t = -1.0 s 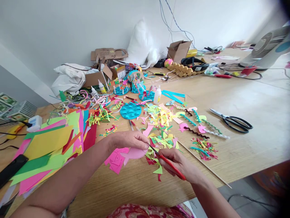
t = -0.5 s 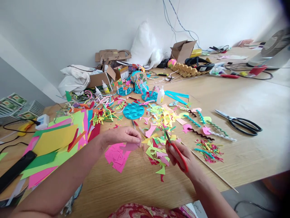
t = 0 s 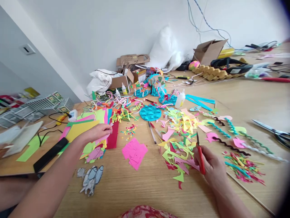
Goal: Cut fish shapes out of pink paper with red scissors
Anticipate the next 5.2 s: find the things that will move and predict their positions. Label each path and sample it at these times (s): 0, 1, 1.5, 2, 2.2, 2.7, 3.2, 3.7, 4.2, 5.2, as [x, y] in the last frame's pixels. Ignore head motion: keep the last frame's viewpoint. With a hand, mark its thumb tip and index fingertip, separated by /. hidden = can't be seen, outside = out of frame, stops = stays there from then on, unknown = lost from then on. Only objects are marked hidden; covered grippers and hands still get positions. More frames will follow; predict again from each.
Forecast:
red-handled scissors: [200, 156] [197, 155] [197, 156] [198, 157] [197, 157] [205, 153] [199, 153] [190, 153] [164, 139] [173, 138]
pale pink paper fish cutout: [102, 137] [94, 153] stops
bright pink paper piece with fish outline: [136, 151] [136, 151] [137, 152] [147, 144] [153, 139] [156, 142] [155, 148] [155, 144] [150, 144] [152, 145]
left hand: [112, 132]/[110, 135] [130, 154]/[135, 145] [130, 153]/[132, 152] unknown
right hand: [193, 149]/[194, 157] [191, 149]/[191, 155] [190, 149]/[191, 156] [192, 150]/[192, 156] [190, 151]/[192, 156] [193, 147]/[198, 151] [194, 149]/[194, 149] [188, 150]/[186, 150] [167, 140]/[165, 136] [174, 137]/[173, 137]

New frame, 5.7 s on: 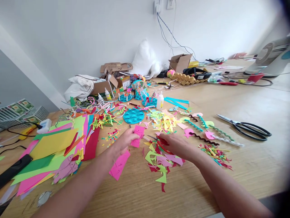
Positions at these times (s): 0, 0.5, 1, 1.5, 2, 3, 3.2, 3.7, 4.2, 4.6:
red-handled scissors: [159, 141] [157, 167] [162, 145] [164, 130] [162, 133] [167, 147] [173, 138] [171, 136] [170, 137] [168, 136]
bright pink paper piece with fish outline: [137, 136] [140, 135] [137, 135] [145, 127] [145, 128] [150, 130] [150, 128] [150, 127] [146, 129] [149, 131]
pile of green, pink and red paper scraps: [162, 159] [166, 146] [167, 131] [169, 130] stops
left hand: [140, 136]/[143, 132] [141, 139]/[143, 137] [141, 138]/[143, 134] [149, 124]/[146, 121] [152, 125]/[149, 128] [154, 124]/[152, 127] [155, 124]/[155, 125] [158, 128]/[157, 132] [151, 124]/[150, 127] [157, 128]/[155, 131]
right hand: [163, 141]/[162, 142] [158, 167]/[156, 169] [161, 142]/[161, 145] [154, 132]/[157, 130] [150, 134]/[155, 132] [158, 136]/[158, 148] [161, 134]/[160, 135] [157, 134]/[161, 133] [159, 132]/[160, 135] [153, 136]/[158, 133]

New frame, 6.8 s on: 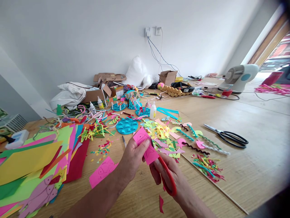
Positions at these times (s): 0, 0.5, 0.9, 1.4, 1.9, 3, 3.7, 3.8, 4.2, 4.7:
red-handled scissors: [163, 169] [164, 169] [165, 169] [165, 170] [166, 171] [167, 175] [169, 178] stops
bright pink paper piece with fish outline: [146, 146] [146, 146] [147, 147] [146, 147] [146, 148] [143, 153] [143, 155] [143, 155] [148, 155] [150, 157]
left hand: [149, 139]/[149, 145] [150, 140]/[149, 145] [151, 141]/[150, 144] [151, 142]/[151, 144] [151, 142]/[152, 141] [152, 150]/[148, 150] [151, 151]/[148, 153] [150, 148]/[148, 152] [155, 147]/[151, 152] [156, 148]/[153, 153]
right hand: [150, 155]/[151, 168] [152, 155]/[154, 170] [153, 156]/[155, 172] [154, 158]/[156, 173] [154, 158]/[158, 175] [154, 164]/[160, 179] [155, 169]/[165, 184] [154, 169]/[165, 183] [157, 166]/[163, 183] [158, 166]/[161, 184]

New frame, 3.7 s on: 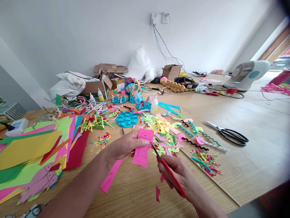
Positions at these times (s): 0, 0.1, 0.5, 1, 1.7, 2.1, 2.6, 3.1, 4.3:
bright pink paper piece with fish outline: [143, 148] [143, 148] [148, 148] [150, 149] [150, 150] [150, 150] [151, 151] [150, 151] [147, 154]
left hand: [151, 143]/[148, 145] [151, 141]/[147, 145] [156, 141]/[151, 145] [157, 142]/[153, 146] [158, 142]/[153, 147] [157, 142]/[154, 145] [158, 143]/[154, 146] [157, 144]/[152, 147] [157, 147]/[151, 152]
right hand: [154, 162]/[163, 176] [153, 161]/[163, 175] [157, 158]/[161, 175] stops

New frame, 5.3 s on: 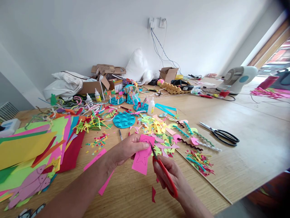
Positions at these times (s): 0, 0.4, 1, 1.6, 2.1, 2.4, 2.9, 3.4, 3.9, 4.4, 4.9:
red-handled scissors: [163, 170] [163, 169] [163, 170] [163, 171] [163, 172] [163, 172] [164, 176] [164, 177] [165, 177] [168, 164] [159, 167]
bright pink paper piece with fish outline: [143, 154] [144, 154] [145, 155] [143, 158] [141, 159] [140, 160] [137, 163] [137, 164] [136, 163] [154, 135] [141, 139]
left hand: [152, 146]/[147, 151] [153, 143]/[151, 147] [154, 144]/[152, 148] [152, 147]/[151, 151] [152, 148]/[153, 153] [152, 151]/[153, 155] [148, 154]/[149, 158] [150, 156]/[148, 160] [149, 156]/[149, 160] [165, 156]/[156, 155] [151, 136]/[144, 149]
right hand: [153, 160]/[158, 175] [153, 159]/[157, 174] [154, 160]/[158, 176] [153, 161]/[158, 176] [152, 164]/[157, 178] [151, 163]/[159, 178] [151, 170]/[163, 181] [151, 168]/[164, 180] [152, 169]/[163, 181] [163, 149]/[161, 167] [152, 154]/[152, 169]

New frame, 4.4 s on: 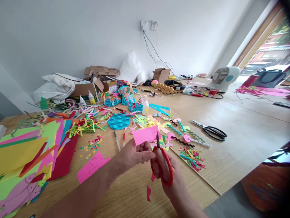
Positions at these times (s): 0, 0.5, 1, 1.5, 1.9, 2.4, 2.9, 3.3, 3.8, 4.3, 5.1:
red-handled scissors: [161, 162] [153, 166] [155, 169] [155, 168] [156, 169] [156, 169] [158, 170] [158, 170] [159, 170] [159, 170] [160, 172]
bright pink paper piece with fish outline: [146, 135] [134, 139] [135, 140] [136, 141] [136, 142] [137, 142] [137, 142] [136, 139] stops
left hand: [156, 154]/[149, 154] [144, 136]/[137, 148] [145, 138]/[146, 141] [146, 139]/[149, 139] [148, 140]/[150, 141] [147, 140]/[150, 142] [148, 141]/[150, 143] [150, 142]/[150, 144] [150, 142]/[150, 144] [149, 143]/[151, 144] [150, 146]/[152, 147]
right hand: [156, 148]/[155, 165] [146, 153]/[146, 168] [147, 157]/[148, 171] [148, 157]/[150, 172] [149, 158]/[151, 173] [149, 158]/[151, 173] [150, 158]/[152, 173] [150, 159]/[154, 174] [150, 160]/[154, 174] [149, 160]/[154, 175] [151, 162]/[155, 176]

